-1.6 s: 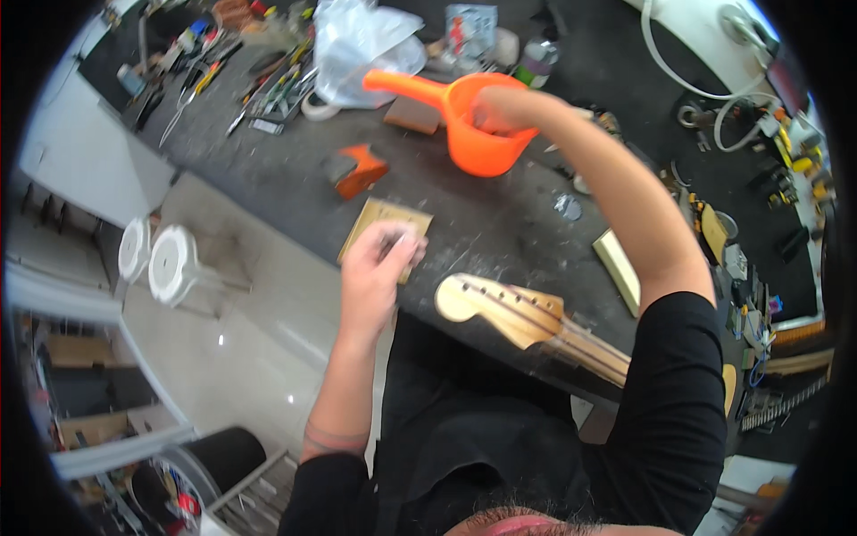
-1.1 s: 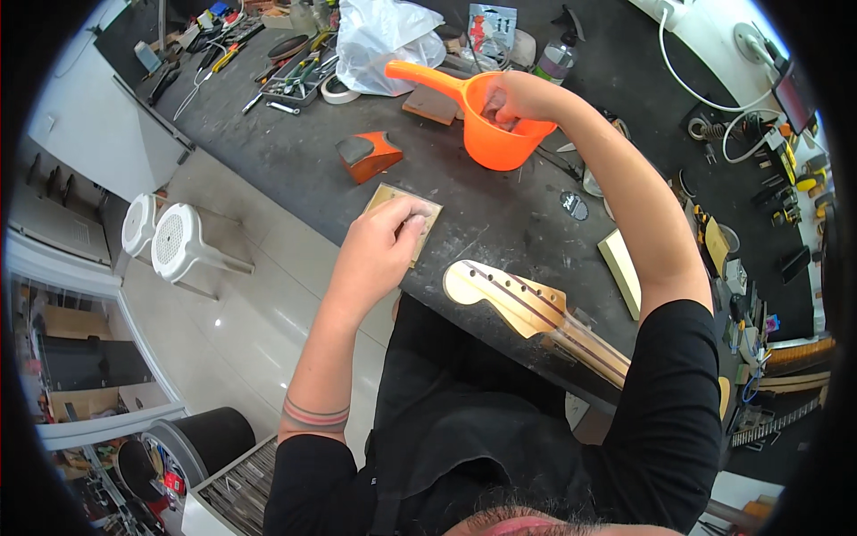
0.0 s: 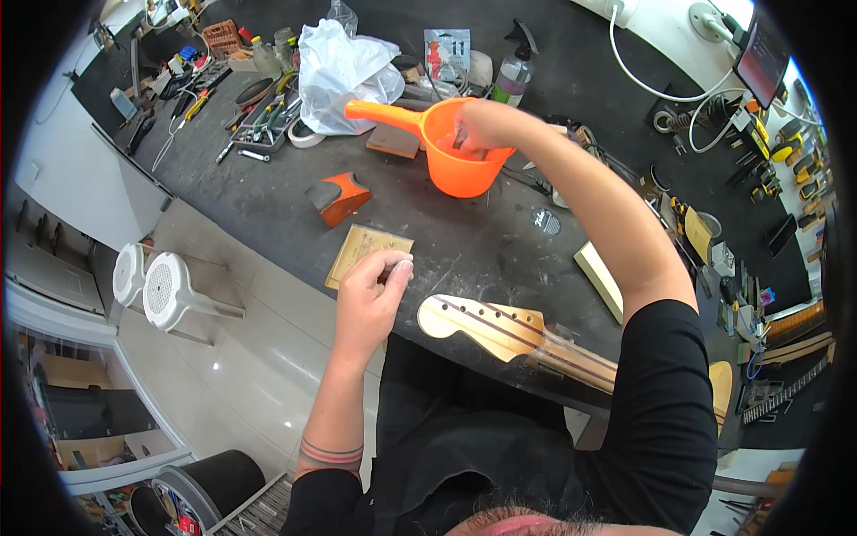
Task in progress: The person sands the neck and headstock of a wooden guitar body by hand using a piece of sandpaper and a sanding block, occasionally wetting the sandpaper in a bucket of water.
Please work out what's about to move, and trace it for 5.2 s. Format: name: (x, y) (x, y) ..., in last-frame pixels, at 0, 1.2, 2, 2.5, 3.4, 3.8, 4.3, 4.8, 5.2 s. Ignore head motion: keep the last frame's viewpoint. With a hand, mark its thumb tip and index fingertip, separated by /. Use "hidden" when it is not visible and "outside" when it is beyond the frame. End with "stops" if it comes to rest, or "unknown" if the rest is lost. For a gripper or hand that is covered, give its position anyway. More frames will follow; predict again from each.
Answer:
small grey sandpaper piece: (462, 135) (460, 142) (463, 130) (452, 137) (481, 124) (467, 136) (465, 136) (528, 122) (606, 269)
left hand: (406, 267)/(406, 261) (408, 267)/(411, 260) (409, 272)/(411, 265) (416, 274)/(411, 254) (537, 352)/(540, 298) (468, 286)/(460, 260) (405, 275)/(396, 259) (394, 232)/(390, 221) (409, 240)/(411, 228)
right hand: (466, 150)/(461, 137) (452, 148)/(447, 148) (460, 137)/(447, 132) (458, 144)/(442, 137) (477, 128)/(476, 120) (467, 139)/(466, 129) (463, 129)/(461, 121) (530, 109)/(516, 101) (618, 289)/(608, 271)

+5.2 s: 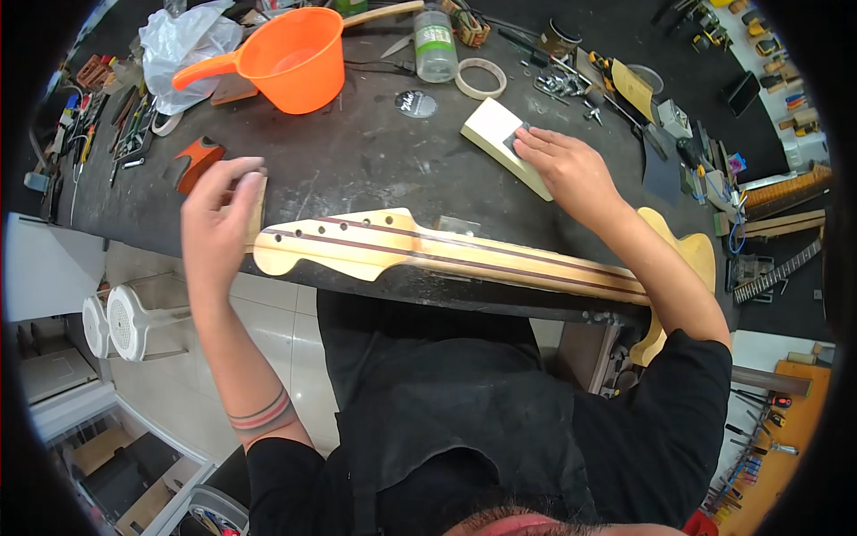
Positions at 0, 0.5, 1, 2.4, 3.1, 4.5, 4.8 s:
small grey sandpaper piece: (518, 139) (503, 128) (456, 219) (429, 229) (422, 227) stops
wooden guitar with striped neck: (489, 260) (489, 260) (489, 260) (458, 252) stops
left hand: (253, 177)/(255, 164) (224, 204)/(227, 190) (242, 224)/(246, 207) (289, 217)/(293, 209) (288, 213)/(292, 207) (286, 214)/(284, 207) (283, 212)/(285, 201)
right hand: (541, 160)/(521, 142) (529, 147)/(502, 129) (492, 239)/(460, 220) (459, 261)/(422, 238) (446, 257)/(427, 236) (445, 248)/(424, 231) (450, 248)/(424, 233)

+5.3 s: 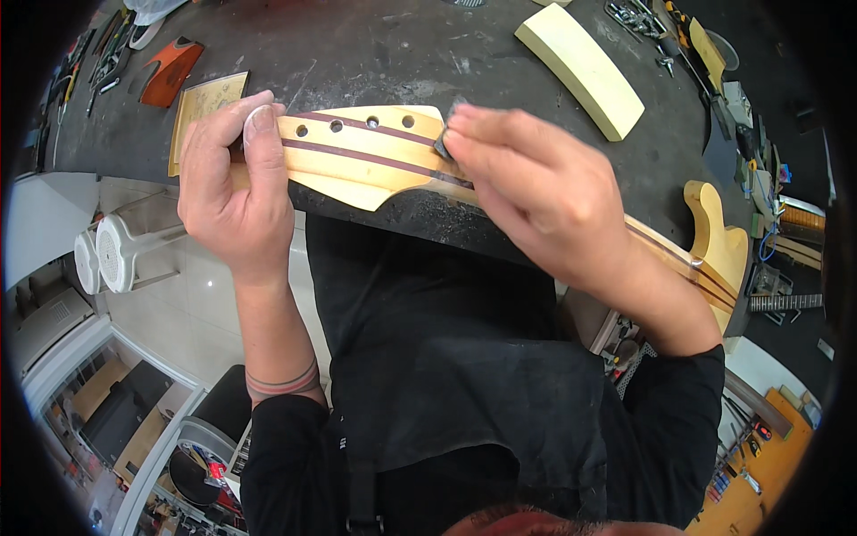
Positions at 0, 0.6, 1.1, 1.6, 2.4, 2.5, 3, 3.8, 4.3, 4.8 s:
small grey sandpaper piece: (450, 135) (456, 137) (444, 127) (451, 136) (465, 144) (446, 133) (466, 146) (457, 163) (455, 173) (475, 174)
right hand: (483, 165)/(458, 140) (485, 168)/(463, 145) (470, 149)/(453, 126) (485, 162)/(461, 141) (483, 174)/(470, 154) (473, 155)/(462, 135) (490, 170)/(466, 153) (483, 216)/(464, 185) (487, 232)/(459, 201) (507, 235)/(474, 196)

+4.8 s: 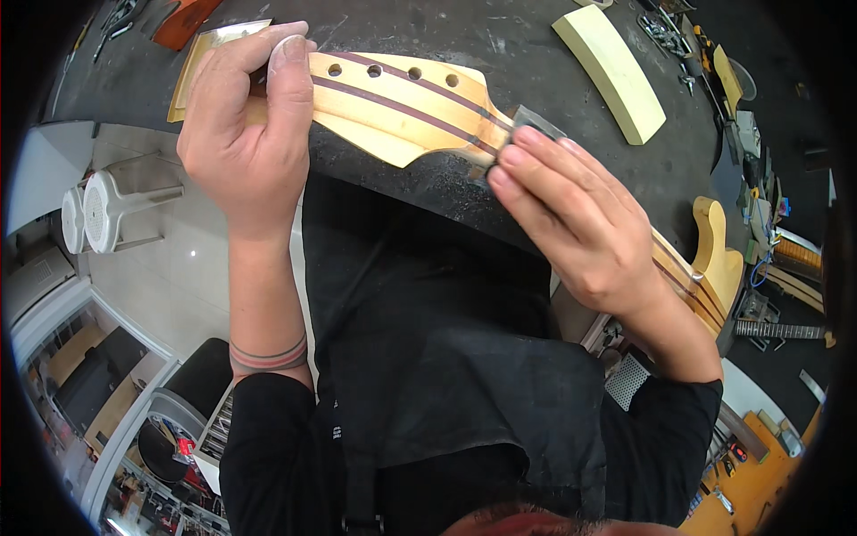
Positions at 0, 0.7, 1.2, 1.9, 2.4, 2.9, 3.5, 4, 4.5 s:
small grey sandpaper piece: (503, 151) (506, 144) (500, 138) (487, 177) (484, 143) (486, 139) (495, 153) (509, 159) (490, 153)
left hand: (295, 41)/(293, 33) (292, 44)/(295, 24) (296, 38)/(295, 29) (315, 48)/(315, 36) (312, 44)/(312, 33) (305, 38)/(314, 25) (304, 40)/(309, 29) (293, 41)/(300, 30) (293, 39)/(303, 27)
right hand: (528, 218)/(500, 173) (524, 214)/(490, 163) (504, 207)/(480, 153) (497, 215)/(507, 142) (489, 178)/(504, 109) (478, 173)/(504, 104) (494, 189)/(506, 113) (492, 183)/(517, 116) (487, 181)/(504, 107)

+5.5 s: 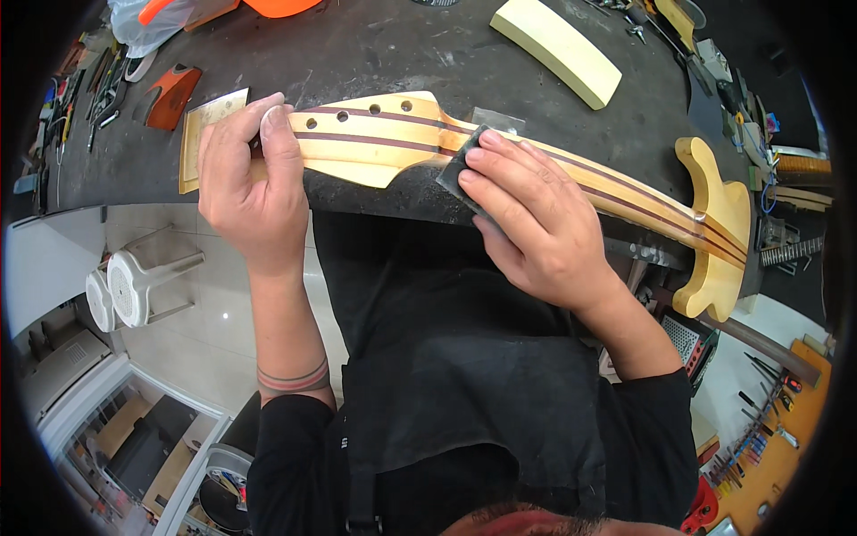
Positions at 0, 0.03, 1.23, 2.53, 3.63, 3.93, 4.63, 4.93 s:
small grey sandpaper piece: (463, 172) (462, 172) (494, 161) (497, 149) (469, 131) (471, 143) (484, 157) (470, 142)
right hand: (489, 209)/(462, 177) (487, 208)/(460, 176) (532, 205)/(499, 173) (532, 199)/(497, 156) (514, 191)/(472, 145) (514, 196)/(472, 159) (527, 204)/(485, 163) (516, 197)/(473, 156)

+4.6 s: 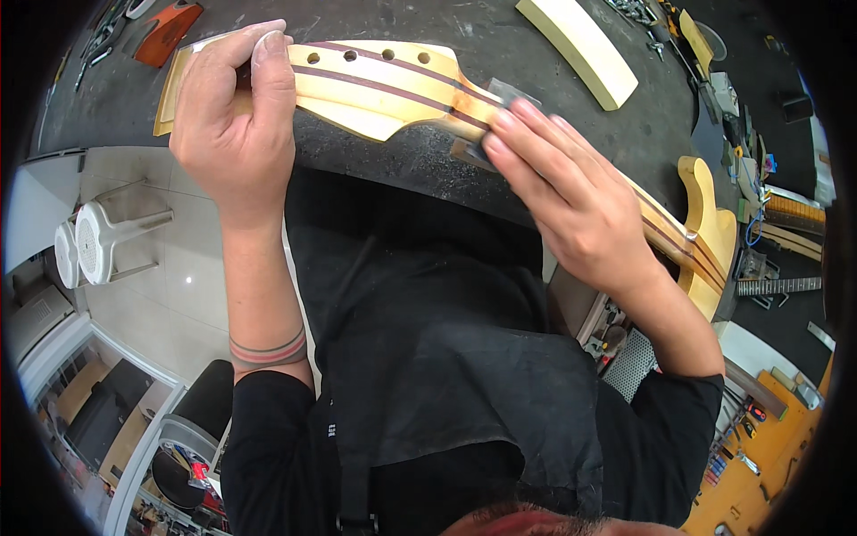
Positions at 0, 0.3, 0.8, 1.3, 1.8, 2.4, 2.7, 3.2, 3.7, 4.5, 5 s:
small grey sandpaper piece: (493, 134) (481, 115) (505, 128) (490, 108) (499, 134) (518, 134) (518, 131) (484, 102) (490, 105) (523, 125) (485, 106)
right hand: (530, 190)/(494, 140) (520, 181)/(483, 129) (533, 179)/(503, 126) (527, 172)/(490, 122) (536, 185)/(497, 143) (546, 187)/(509, 143) (547, 186)/(511, 142) (516, 159)/(478, 111) (520, 164)/(488, 119) (549, 171)/(518, 127) (521, 152)/(484, 107)

